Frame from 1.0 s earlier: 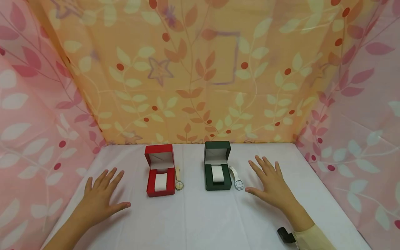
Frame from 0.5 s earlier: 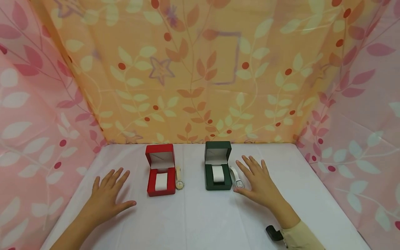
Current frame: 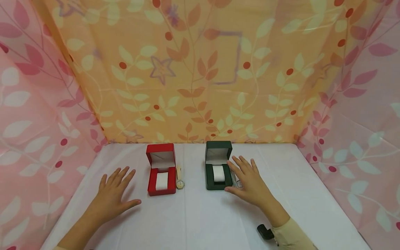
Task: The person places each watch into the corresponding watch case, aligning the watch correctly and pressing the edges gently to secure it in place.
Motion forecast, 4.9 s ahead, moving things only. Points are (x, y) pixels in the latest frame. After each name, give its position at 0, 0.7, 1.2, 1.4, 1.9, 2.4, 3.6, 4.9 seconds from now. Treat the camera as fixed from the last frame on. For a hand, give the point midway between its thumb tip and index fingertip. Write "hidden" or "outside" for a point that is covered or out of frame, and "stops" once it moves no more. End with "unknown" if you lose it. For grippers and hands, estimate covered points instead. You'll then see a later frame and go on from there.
left hand: (136, 187) (144, 186) (149, 184) (151, 184) (154, 182) (157, 181) (159, 180) (160, 183)
right hand: (226, 177) (213, 179) (203, 180) (199, 180) (191, 181) (184, 181) (179, 182) (180, 183)

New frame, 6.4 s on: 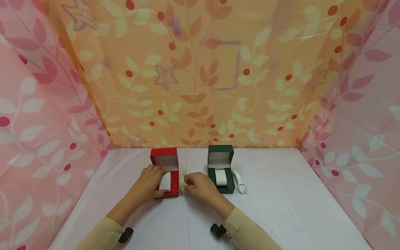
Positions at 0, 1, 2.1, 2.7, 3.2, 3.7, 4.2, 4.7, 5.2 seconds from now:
round gold watch with cream strap: (183, 187) (187, 185) (196, 184) (208, 185) (217, 186) (219, 188) (216, 189) (213, 191) (208, 197)
white watch cushion: (165, 183) (165, 183) (170, 184) (175, 186) (181, 188) (183, 191) (185, 193) (186, 195) (190, 198)
left hand: (165, 183) (163, 184) (169, 186) (175, 187) (182, 190) (184, 194) (185, 195) (187, 198) (191, 201)
right hand: (184, 186) (186, 185) (196, 186) (208, 186) (217, 187) (220, 188) (217, 189) (213, 192) (208, 196)

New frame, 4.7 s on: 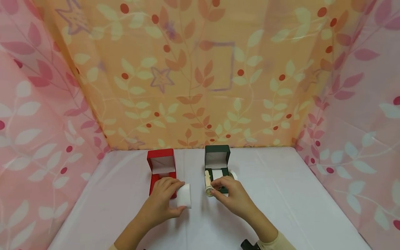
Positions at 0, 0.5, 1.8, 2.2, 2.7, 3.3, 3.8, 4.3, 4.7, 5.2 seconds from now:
round gold watch with cream strap: (209, 191) (205, 196) (200, 201) (200, 201) (198, 198) (196, 194) (197, 195) (197, 192) (197, 189) (196, 186)
white watch cushion: (183, 196) (187, 199) (193, 204) (193, 203) (192, 201) (191, 198) (192, 198) (193, 196) (192, 194) (192, 192)
left hand: (184, 198) (188, 201) (195, 206) (195, 205) (193, 202) (192, 199) (193, 199) (192, 199) (191, 198) (189, 196)
right hand: (210, 192) (205, 195) (199, 199) (199, 199) (201, 198) (197, 205) (198, 206) (200, 205) (200, 203) (201, 200)

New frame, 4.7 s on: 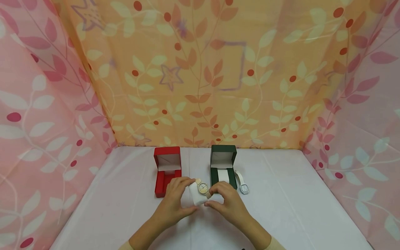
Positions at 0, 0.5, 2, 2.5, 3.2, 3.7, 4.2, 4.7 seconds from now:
right hand: (206, 202) (206, 200) (209, 196) stops

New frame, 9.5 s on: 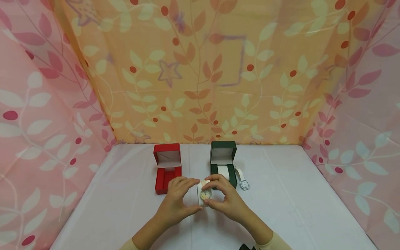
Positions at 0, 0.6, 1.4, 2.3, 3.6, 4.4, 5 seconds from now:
round gold watch with cream strap: (205, 194) (204, 194) (202, 190) (201, 190) (184, 180) (172, 174) (168, 172)
white watch cushion: (204, 194) (204, 193) (203, 190) (201, 190) (185, 180) (173, 175) (169, 173)
left hand: (201, 196) (201, 196) (199, 193) (197, 192) (179, 183) (166, 177) (163, 174)
right hand: (202, 197) (202, 195) (204, 189) (205, 191) (189, 181) (176, 175) (172, 173)

